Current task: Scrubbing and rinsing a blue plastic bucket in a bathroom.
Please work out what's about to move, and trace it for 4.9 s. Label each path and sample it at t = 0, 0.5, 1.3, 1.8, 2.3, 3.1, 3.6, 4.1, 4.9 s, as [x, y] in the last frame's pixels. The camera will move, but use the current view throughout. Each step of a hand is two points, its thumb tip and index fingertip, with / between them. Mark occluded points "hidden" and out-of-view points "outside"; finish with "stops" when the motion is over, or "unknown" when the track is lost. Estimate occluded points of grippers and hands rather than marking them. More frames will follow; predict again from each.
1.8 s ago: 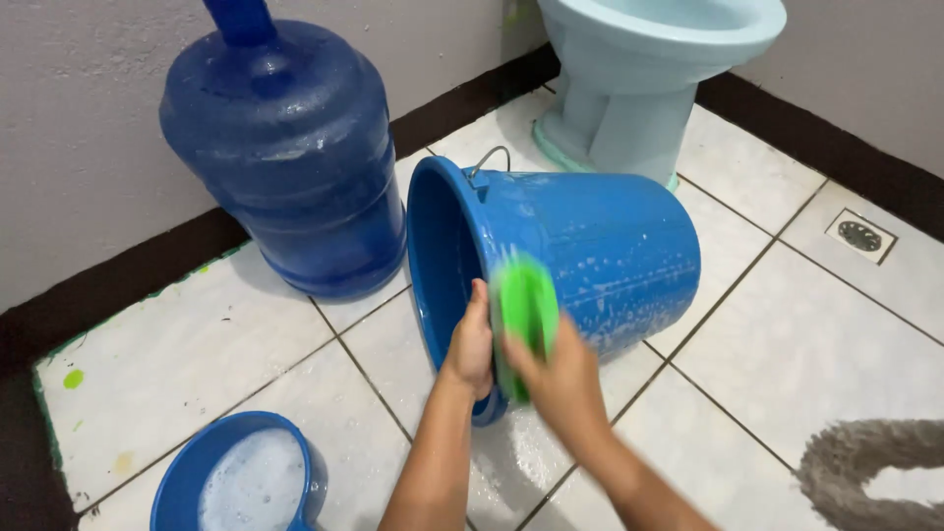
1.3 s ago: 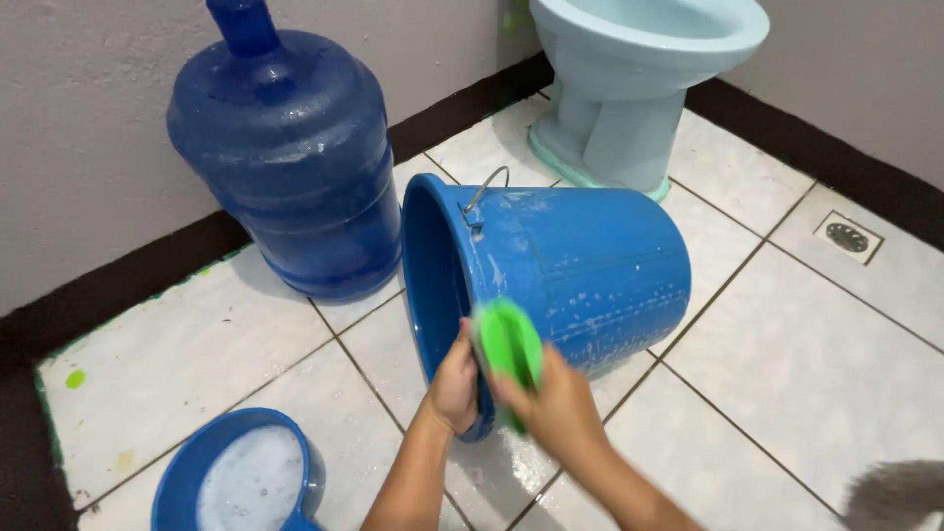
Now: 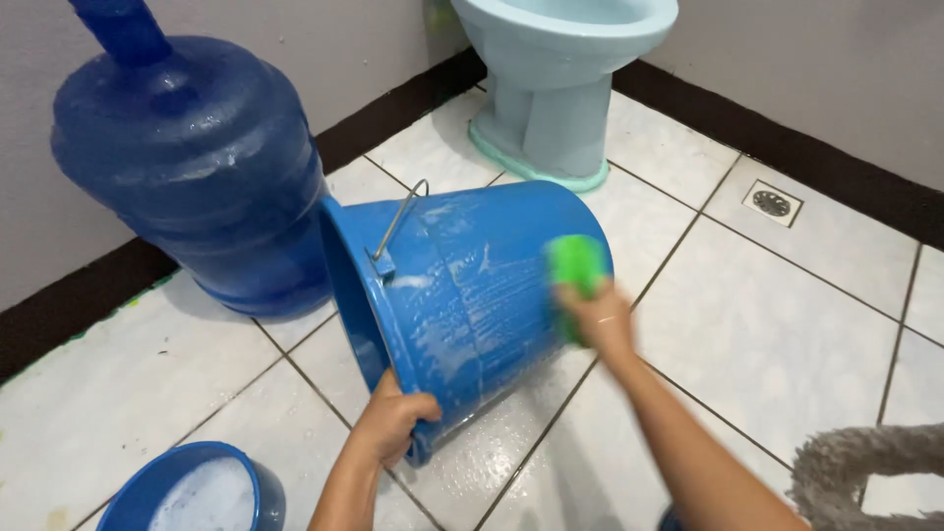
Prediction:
blue plastic bucket: [460, 302] [456, 304] [463, 305] [464, 285] [466, 287] [460, 269] [462, 277] [486, 304] [473, 298]
green scrub brush: [577, 283] [620, 272] [573, 233] [526, 223] [439, 310] [443, 336] [487, 251] [424, 259] [508, 290]
left hand: [435, 407]/[439, 365] [428, 426]/[427, 369] [423, 418]/[425, 374] [354, 216]/[366, 234] [357, 259]/[384, 266] [348, 274]/[427, 255] [347, 296]/[431, 264] [430, 311]/[442, 289] [408, 306]/[394, 294]
right hand: [556, 285]/[571, 294] [604, 253]/[619, 272] [555, 222]/[570, 237] [500, 221]/[541, 224] [429, 331]/[471, 319] [423, 336]/[465, 307] [471, 241]/[492, 252] [410, 245]/[422, 249] [497, 286]/[509, 286]

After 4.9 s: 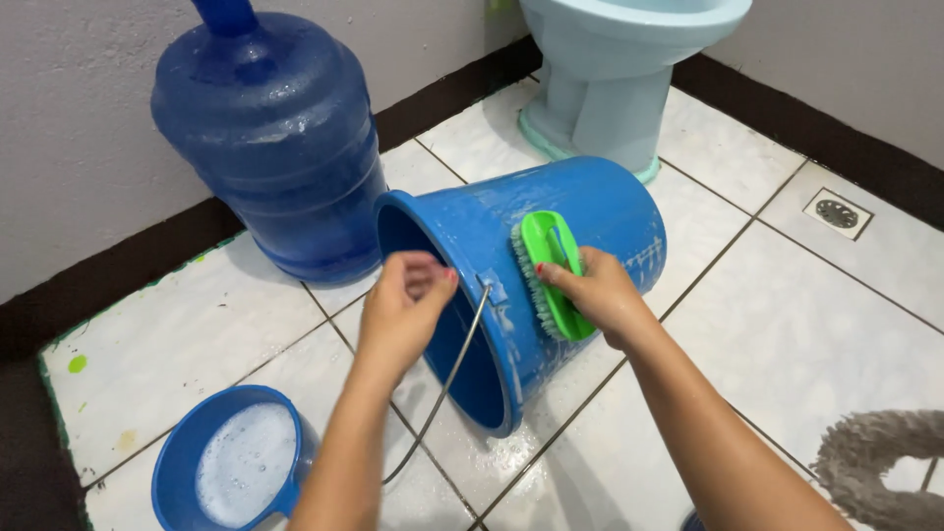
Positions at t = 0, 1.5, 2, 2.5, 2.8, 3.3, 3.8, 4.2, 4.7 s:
blue plastic bucket: [516, 277] [523, 254] [513, 271] [452, 278] [466, 276] [471, 293] [458, 294] [455, 279] [459, 262]
green scrub brush: [550, 274] [494, 301] [540, 313] [530, 255] [441, 269] [490, 279] [556, 294] [466, 306] [429, 254]
left hand: [454, 278]/[440, 267] [381, 263]/[482, 229] [436, 244]/[480, 226] [441, 352]/[447, 324] [436, 353]/[443, 321] [423, 364]/[431, 326] [411, 369]/[422, 334] [385, 300]/[433, 303] [384, 276]/[459, 270]
right hand: [540, 269]/[551, 271] [486, 330]/[520, 309] [547, 309]/[563, 309] [516, 263]/[543, 263] [429, 307]/[468, 289] [479, 297]/[514, 283] [540, 304]/[560, 308] [452, 308]/[481, 295] [424, 281]/[462, 274]

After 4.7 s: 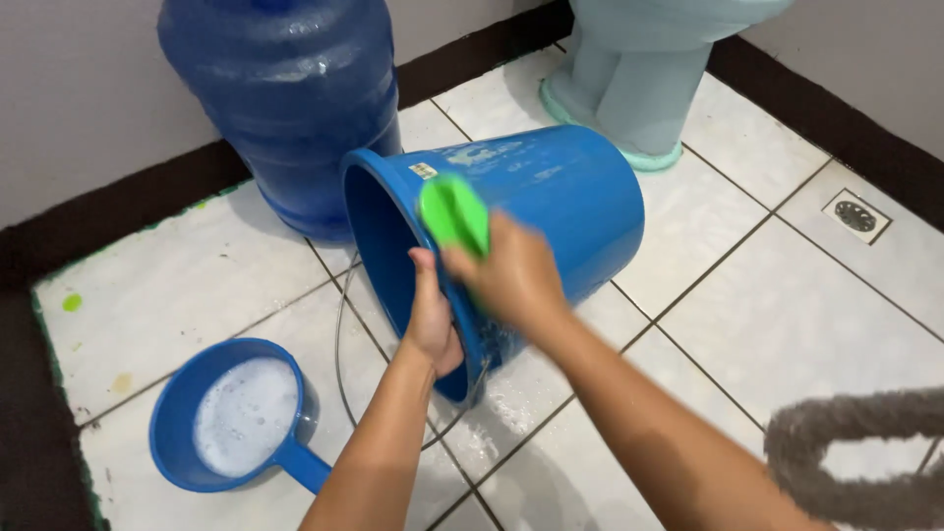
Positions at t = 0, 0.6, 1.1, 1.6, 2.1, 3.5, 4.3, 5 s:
blue plastic bucket: [487, 243] [475, 268] [468, 261] [480, 264] [490, 253] [482, 255] [487, 235] [491, 252]
green scrub brush: [457, 233] [604, 264] [497, 264] [484, 214] [522, 206] [566, 268] [488, 292] [591, 253]
left hand: [410, 252]/[485, 251] [459, 308]/[482, 292] [466, 352]/[479, 305] [461, 345]/[472, 303] [463, 349]/[469, 301] [446, 371]/[460, 347] [405, 213]/[468, 206] [414, 244]/[464, 242]
right hand: [451, 261]/[489, 256] [585, 258]/[609, 275] [499, 263]/[534, 255] [468, 219]/[506, 222] [506, 198]/[537, 206] [550, 274]/[564, 276] [470, 306]/[491, 269] [561, 249]/[581, 256]

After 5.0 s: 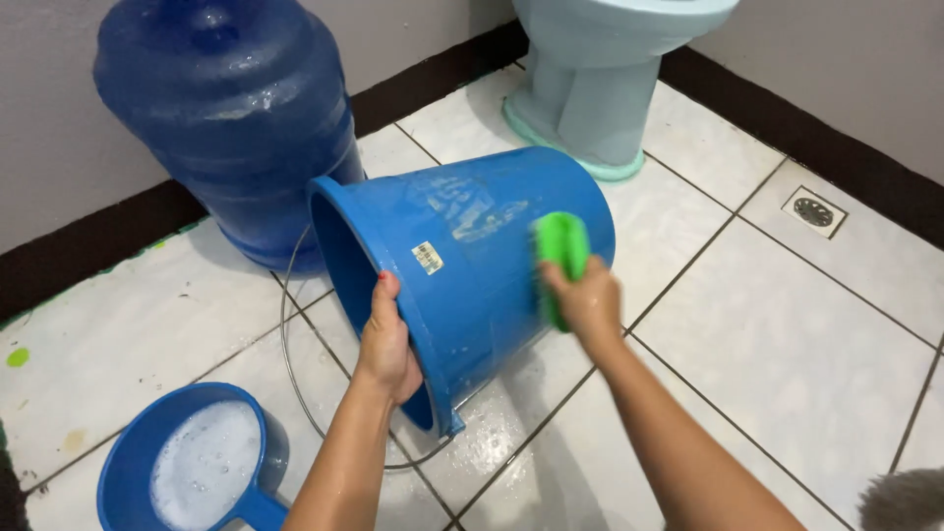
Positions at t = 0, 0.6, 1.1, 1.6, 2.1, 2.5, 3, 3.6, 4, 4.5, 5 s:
blue plastic bucket: [460, 273] [455, 260] [470, 265] [465, 276] [451, 284] [440, 286] [436, 281] [421, 278] [417, 280] [415, 281] [428, 278]
green scrub brush: [561, 267] [460, 208] [443, 236] [588, 277] [533, 252] [517, 248] [480, 301] [544, 319] [508, 242] [573, 255] [587, 206]
left hand: [381, 270]/[433, 265] [404, 267]/[443, 261] [391, 256]/[443, 252] [429, 285]/[444, 267] [423, 344]/[441, 300] [394, 345]/[421, 311] [396, 362]/[425, 316] [379, 355]/[409, 314] [370, 355]/[407, 317] [370, 346]/[395, 326] [386, 344]/[415, 314]
right hand: [531, 265]/[551, 271] [447, 220]/[483, 218] [430, 243]/[475, 237] [567, 265]/[595, 281] [512, 263]/[543, 264] [497, 256]/[523, 263] [460, 325]/[481, 291] [533, 317]/[541, 327] [495, 241]/[517, 247] [559, 242]/[564, 254] [569, 187]/[586, 207]

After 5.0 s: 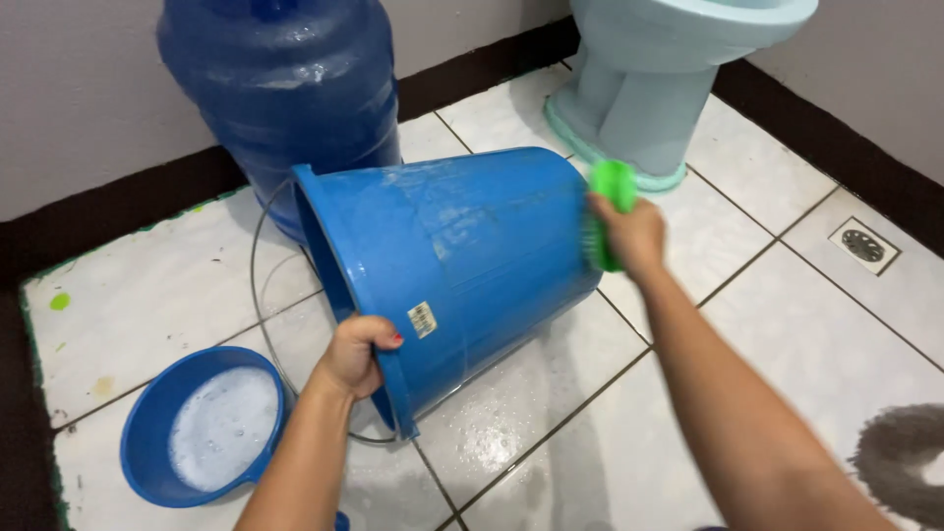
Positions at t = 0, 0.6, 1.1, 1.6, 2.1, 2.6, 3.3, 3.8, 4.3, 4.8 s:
green scrub brush: [608, 215] [444, 241] [421, 262] [453, 237] [437, 200] [473, 203] [476, 192] [476, 184] [441, 190] [395, 304]
blue plastic water dipper: [205, 426] [205, 426] [205, 426] [142, 409] [164, 176] [188, 132] [193, 392] [176, 400] stops
left hand: [391, 337]/[423, 310] [182, 335]/[192, 338] [169, 470]/[86, 469] [49, 448]/[46, 434] outside/[0, 103] [36, 128]/[40, 127] [175, 442]/[166, 443] [176, 304]/[128, 303] [300, 213]/[324, 215] [310, 208]/[372, 202]
right hand: [591, 194]/[608, 216] [470, 189]/[423, 226] [431, 216]/[407, 243] [460, 204]/[465, 227] [421, 177]/[427, 193] [460, 177]/[458, 194] [459, 196]/[478, 163] [457, 177]/[488, 156] [424, 203]/[452, 139] [379, 330]/[414, 278]

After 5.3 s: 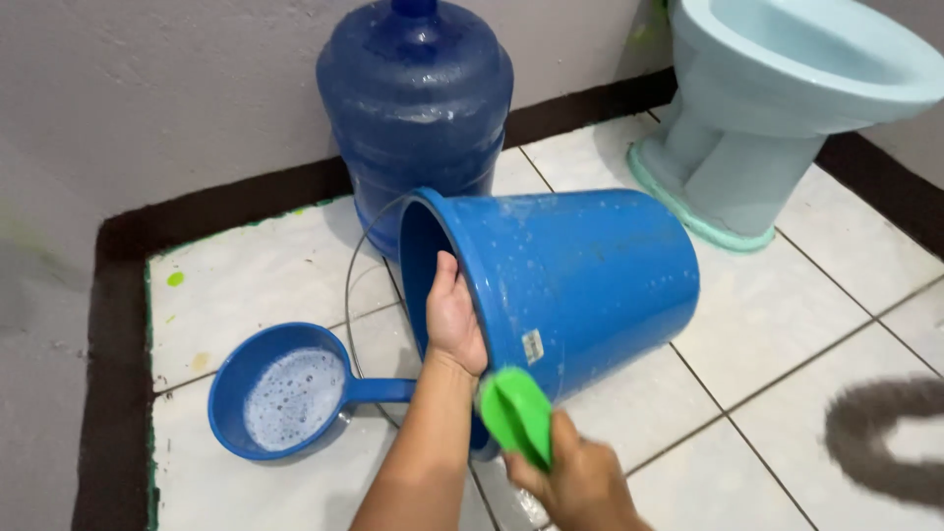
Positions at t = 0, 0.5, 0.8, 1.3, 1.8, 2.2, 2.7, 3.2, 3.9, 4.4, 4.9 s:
blue plastic bucket: [543, 299] [548, 292] [563, 301] [549, 300] [554, 297] [543, 290] [549, 313] [562, 312] [566, 317] [552, 305] [562, 314]
green scrub brush: [519, 425] [519, 324] [536, 282] [571, 355] [584, 377] [559, 243] [500, 255] [504, 231] [649, 294] [590, 321] [585, 309]
left hand: [437, 250]/[497, 236] [452, 267]/[535, 266] [464, 269]/[538, 270] [503, 282]/[536, 279] [504, 293]/[534, 287] [476, 279]/[540, 280] [478, 275]/[541, 272] [497, 291]/[552, 296] [532, 347]/[547, 318] [524, 350]/[549, 320] [518, 353]/[545, 327]
right hand: [503, 436]/[538, 382] [506, 341]/[542, 326] [530, 299]/[565, 290] [561, 367]/[592, 365] [567, 386]/[595, 351] [545, 233]/[555, 235] [493, 268]/[522, 265] [488, 233]/[529, 231] [626, 272]/[636, 284] [574, 338]/[612, 334] [567, 318]/[597, 313]

